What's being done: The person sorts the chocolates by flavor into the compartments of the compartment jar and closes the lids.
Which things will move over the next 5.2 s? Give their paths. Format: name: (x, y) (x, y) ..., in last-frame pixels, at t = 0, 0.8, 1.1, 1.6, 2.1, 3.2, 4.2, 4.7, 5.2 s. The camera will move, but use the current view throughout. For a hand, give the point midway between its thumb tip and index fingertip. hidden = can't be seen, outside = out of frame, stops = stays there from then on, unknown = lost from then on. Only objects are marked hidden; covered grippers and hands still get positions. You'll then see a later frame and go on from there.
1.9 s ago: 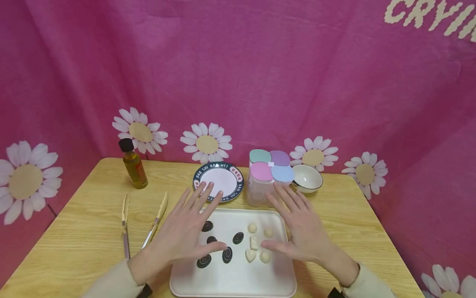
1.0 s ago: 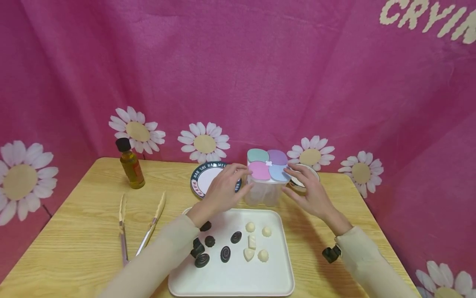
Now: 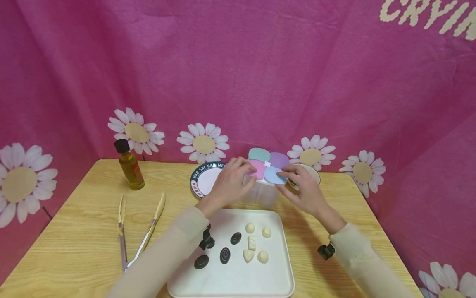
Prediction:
left hand: (258, 174) (259, 173) (259, 172) (259, 172) (259, 172) (259, 170) (189, 195) (142, 221) (144, 232)
right hand: (279, 180) (271, 180) (270, 180) (269, 179) (271, 177) (282, 162) stops

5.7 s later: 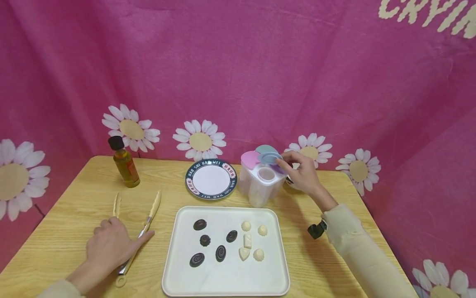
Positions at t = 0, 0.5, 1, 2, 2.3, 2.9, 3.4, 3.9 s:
metal tongs with yellow tips: (132, 231) (137, 223) (148, 218) (157, 230) (159, 230) (161, 230) (178, 214) (208, 186)
oval dark chocolate: (200, 224) (200, 224) (200, 224) (200, 224) (200, 224) (202, 223) (221, 206) (251, 180)
left hand: (141, 228) (141, 223) (156, 214) (163, 229) (166, 230) (170, 229) (188, 212) (215, 187)

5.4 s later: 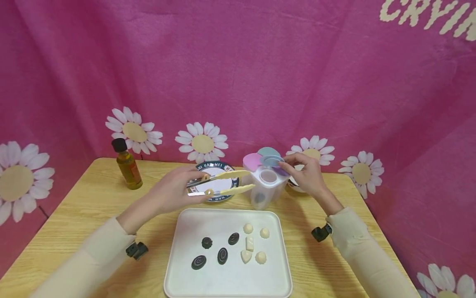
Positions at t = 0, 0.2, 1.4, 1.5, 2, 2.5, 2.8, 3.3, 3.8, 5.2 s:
metal tongs with yellow tips: (207, 185) (193, 196) (164, 244) (164, 244) (165, 245) (172, 223) (187, 198) (220, 180) (232, 175) (169, 230)
round fluted dark chocolate: (207, 243) (207, 243) (207, 243) (207, 243) (207, 241) (215, 218) (229, 193) (260, 175) (268, 171) (261, 204)
left hand: (213, 186) (200, 196) (174, 242) (175, 242) (177, 243) (181, 221) (194, 198) (225, 181) (236, 175) (179, 229)

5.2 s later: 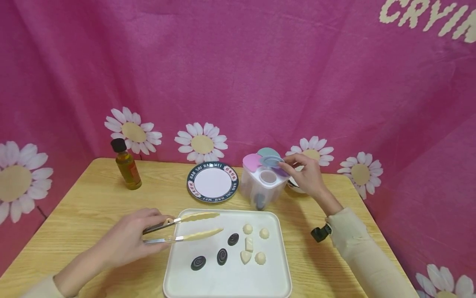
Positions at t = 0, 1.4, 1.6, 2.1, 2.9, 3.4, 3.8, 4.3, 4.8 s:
metal tongs with yellow tips: (168, 231) (153, 271) (153, 266) (167, 227) (215, 185) (230, 174) (231, 175) (207, 190) (180, 228)
oval swirled dark chocolate: (199, 263) (199, 261) (200, 256) (214, 218) (256, 181) (267, 170) hidden hidden hidden
left hand: (179, 229) (165, 268) (165, 264) (176, 226) (221, 186) (234, 174) (235, 175) (212, 191) (188, 227)

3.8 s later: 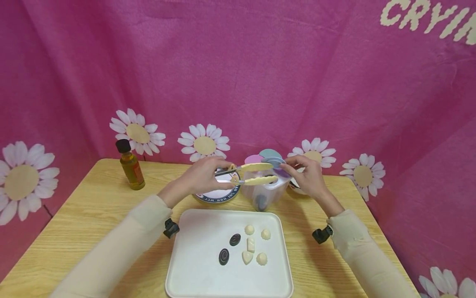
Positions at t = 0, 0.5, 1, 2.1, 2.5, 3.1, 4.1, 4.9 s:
metal tongs with yellow tips: (233, 175) (209, 190) (183, 227) (183, 254) (184, 252) (209, 217) (232, 175) (216, 186)
oval swirled dark chocolate: (224, 257) (224, 257) (224, 257) (224, 257) (224, 254) (250, 217) (268, 173) hidden
left hand: (237, 176) (214, 191) (191, 226) (192, 252) (193, 250) (214, 216) (235, 178) (220, 188)

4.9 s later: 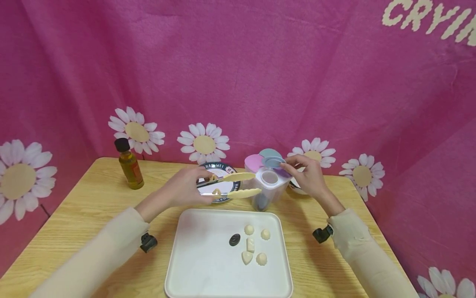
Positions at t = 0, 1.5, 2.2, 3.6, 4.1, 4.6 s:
metal tongs with yellow tips: (216, 186) (196, 238) (197, 229) (238, 173) (238, 174) (214, 184)
small oval dark chocolate: (235, 240) (235, 240) (234, 225) (271, 172) hidden hidden
left hand: (220, 188) (202, 236) (203, 226) (240, 177) (241, 178) (219, 185)

